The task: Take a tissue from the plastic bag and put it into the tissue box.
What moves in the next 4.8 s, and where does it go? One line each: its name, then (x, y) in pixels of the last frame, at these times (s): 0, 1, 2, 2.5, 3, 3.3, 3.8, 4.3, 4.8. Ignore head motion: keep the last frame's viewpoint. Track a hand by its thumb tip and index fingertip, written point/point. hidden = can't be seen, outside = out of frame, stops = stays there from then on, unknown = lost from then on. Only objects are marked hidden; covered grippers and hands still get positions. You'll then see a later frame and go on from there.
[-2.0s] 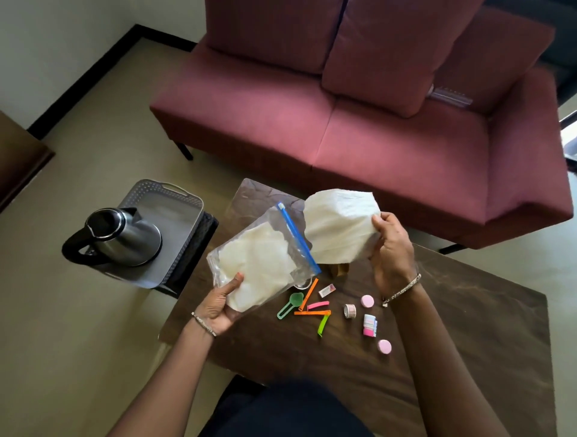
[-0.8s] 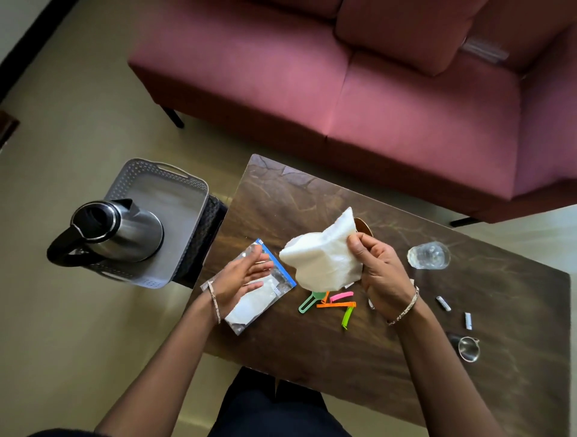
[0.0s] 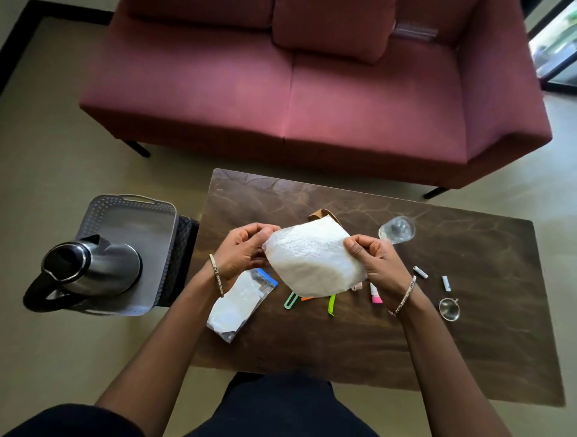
white paper tissue: (314, 257) (346, 234) (352, 236) (336, 231) (331, 230) (331, 229) (330, 225) (331, 226) (336, 220)
brown wooden tissue holder: (323, 216) (323, 216) (323, 216) (323, 216) (323, 216) (323, 216) (323, 216) (329, 231) (334, 226)
left hand: (275, 233)/(281, 234) (301, 231)/(320, 228) (319, 228)/(317, 218) (316, 206)/(315, 208) (321, 209)/(316, 210) (316, 210)/(313, 210) (300, 199)/(310, 195) (316, 224)/(323, 210) (323, 231)/(322, 213)
right hand: (345, 241)/(335, 247) (370, 223)/(362, 227) (383, 241)/(380, 230) (364, 247)/(361, 246) (344, 250)/(344, 250) (343, 250)/(341, 250) (348, 245)/(346, 251) (334, 249)/(345, 236) (352, 235)/(353, 218)

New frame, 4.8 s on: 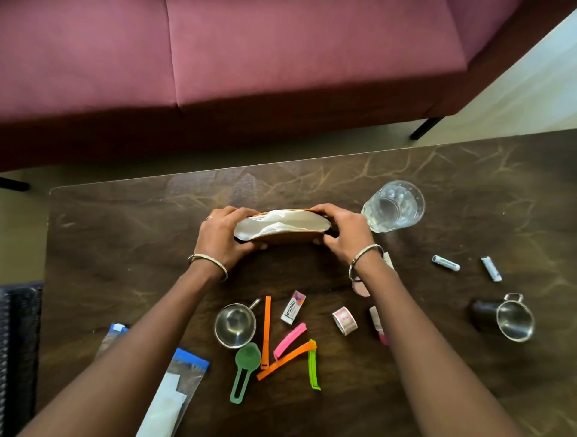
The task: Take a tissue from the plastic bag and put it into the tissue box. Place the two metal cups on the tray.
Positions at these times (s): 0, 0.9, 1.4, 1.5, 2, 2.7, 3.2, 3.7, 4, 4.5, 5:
small steel cup: (235, 325) (235, 325) (235, 325) (235, 325) (235, 325) (235, 325) (235, 325) (239, 323) (260, 327) (381, 336) (373, 369)
small steel cup: (511, 320) (511, 320) (511, 320) (511, 320) (511, 320) (511, 320) (511, 320) (511, 320) (511, 320) (511, 320) (517, 333)
left hand: (266, 245)/(257, 215) (235, 240)/(231, 226) (236, 231)/(236, 226) (236, 234)/(237, 227) (251, 252)/(248, 210) (253, 249)/(246, 211) (214, 292)/(202, 268) (250, 345)/(232, 293) (272, 349)/(253, 302) (410, 353)/(372, 311) (402, 385)/(360, 337)
right hand: (318, 238)/(312, 207) (332, 225)/(328, 214) (335, 219)/(330, 217) (335, 219)/(331, 217) (331, 236)/(324, 206) (323, 237)/(319, 203) (337, 273)/(331, 264) (325, 349)/(319, 343) (404, 342)/(399, 331) (504, 353)/(528, 296) (493, 347)/(515, 305)

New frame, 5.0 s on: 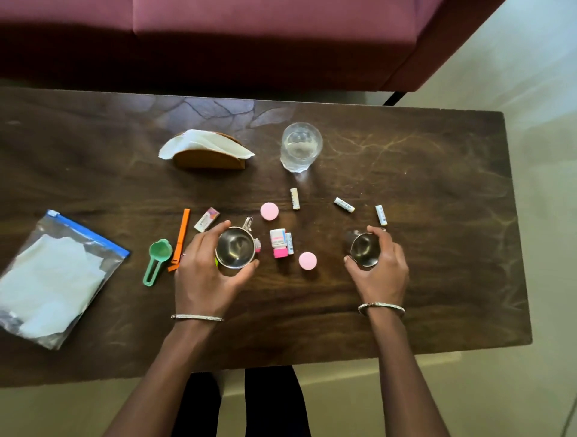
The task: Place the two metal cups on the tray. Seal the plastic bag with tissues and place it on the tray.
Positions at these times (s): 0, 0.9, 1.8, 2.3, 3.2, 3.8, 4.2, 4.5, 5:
clear blue-zip bag of tissues: (56, 279) (56, 279) (56, 279) (56, 279) (56, 279) (56, 279) (56, 279) (56, 279) (72, 283)
small steel cup: (235, 248) outside outside outside outside outside stops
small steel cup: (364, 249) outside outside outside stops
left hand: (256, 262)/(229, 223) outside outside outside outside outside outside outside (37, 219)/(33, 219)
right hand: (347, 258)/(369, 229) outside outside outside outside outside (19, 299)/(10, 292) (72, 276)/(74, 269) (106, 249)/(110, 241)

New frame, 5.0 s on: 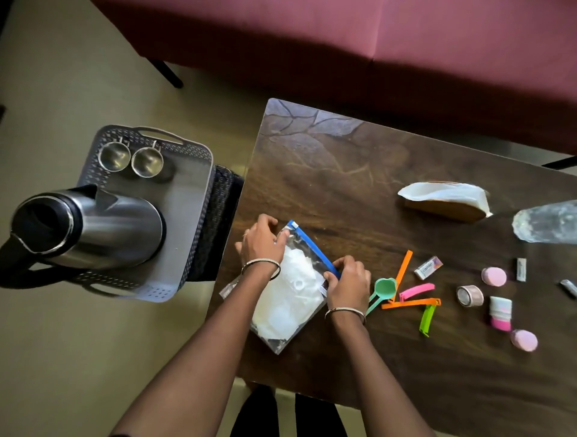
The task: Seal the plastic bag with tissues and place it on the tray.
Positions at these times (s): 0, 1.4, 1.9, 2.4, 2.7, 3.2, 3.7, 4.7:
clear blue-zip bag of tissues: (284, 290) hidden hidden hidden hidden (140, 307) (87, 119) (131, 178)

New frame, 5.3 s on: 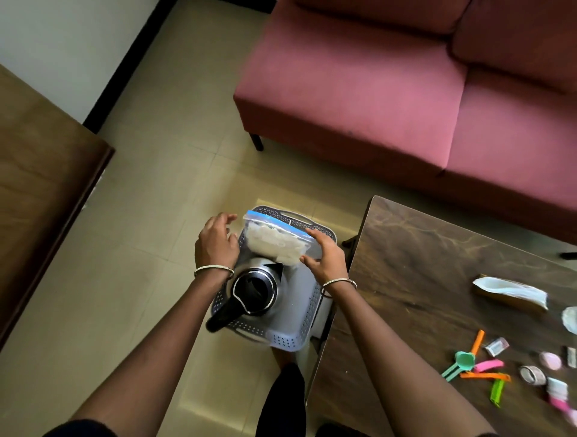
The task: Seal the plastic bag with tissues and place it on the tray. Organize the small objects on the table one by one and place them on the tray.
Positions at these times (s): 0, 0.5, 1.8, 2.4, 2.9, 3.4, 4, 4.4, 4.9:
small round pink jar: (550, 360) (550, 360) (550, 360) (560, 367) (494, 373) (366, 321) (316, 252) (307, 240) (308, 243)
small round pink jar: (572, 417) (572, 417) outside (569, 418) (529, 395) (403, 340) (335, 259) (318, 245) (317, 244)
left hand: (231, 235)/(235, 219) (340, 311)/(346, 306) (561, 397)/(559, 380) (558, 369)/(566, 356) (497, 384)/(497, 368) (370, 331)/(366, 314) (317, 257)/(314, 245) (307, 240)/(304, 233) (309, 245)/(306, 231)
right hand: (303, 259)/(308, 232) (383, 314)/(374, 305) outside (573, 423)/outside (532, 407)/(548, 399) (404, 352)/(412, 334) (335, 264)/(339, 251) (322, 244)/(323, 240) (321, 241)/(321, 239)

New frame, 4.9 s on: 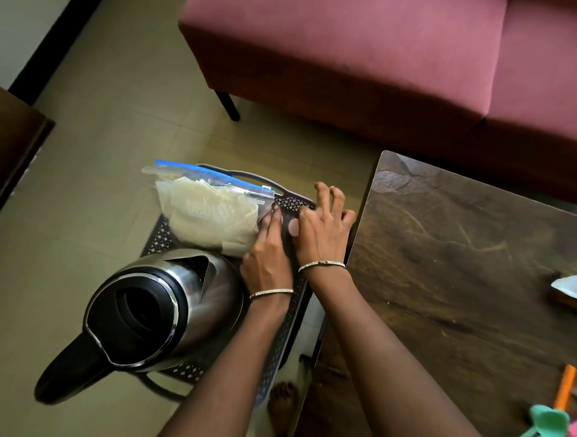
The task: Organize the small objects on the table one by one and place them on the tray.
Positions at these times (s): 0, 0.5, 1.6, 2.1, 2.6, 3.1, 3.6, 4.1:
left hand: (279, 228)/(275, 205) (308, 315)/(321, 300) outside outside outside outside outside unknown
right hand: (300, 221)/(300, 219) (382, 289)/(376, 279) outside outside outside outside outside unknown

